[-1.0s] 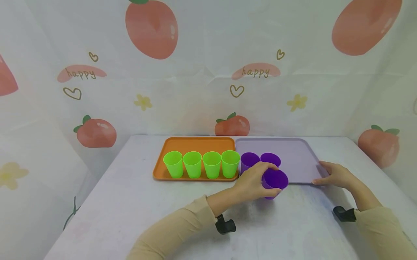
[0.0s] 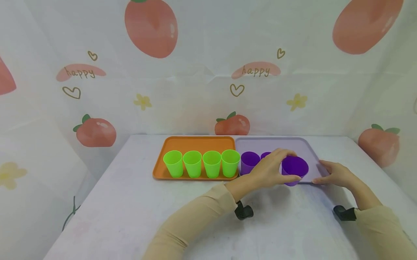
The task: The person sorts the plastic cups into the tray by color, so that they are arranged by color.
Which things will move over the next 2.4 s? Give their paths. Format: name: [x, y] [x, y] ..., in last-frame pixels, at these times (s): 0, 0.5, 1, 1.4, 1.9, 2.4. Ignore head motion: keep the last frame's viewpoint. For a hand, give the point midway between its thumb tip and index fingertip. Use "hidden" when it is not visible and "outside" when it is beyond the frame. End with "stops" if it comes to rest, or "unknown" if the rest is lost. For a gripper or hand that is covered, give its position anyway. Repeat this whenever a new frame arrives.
left hand: [298, 169] [300, 163] [296, 162] [295, 163] [293, 162] unknown

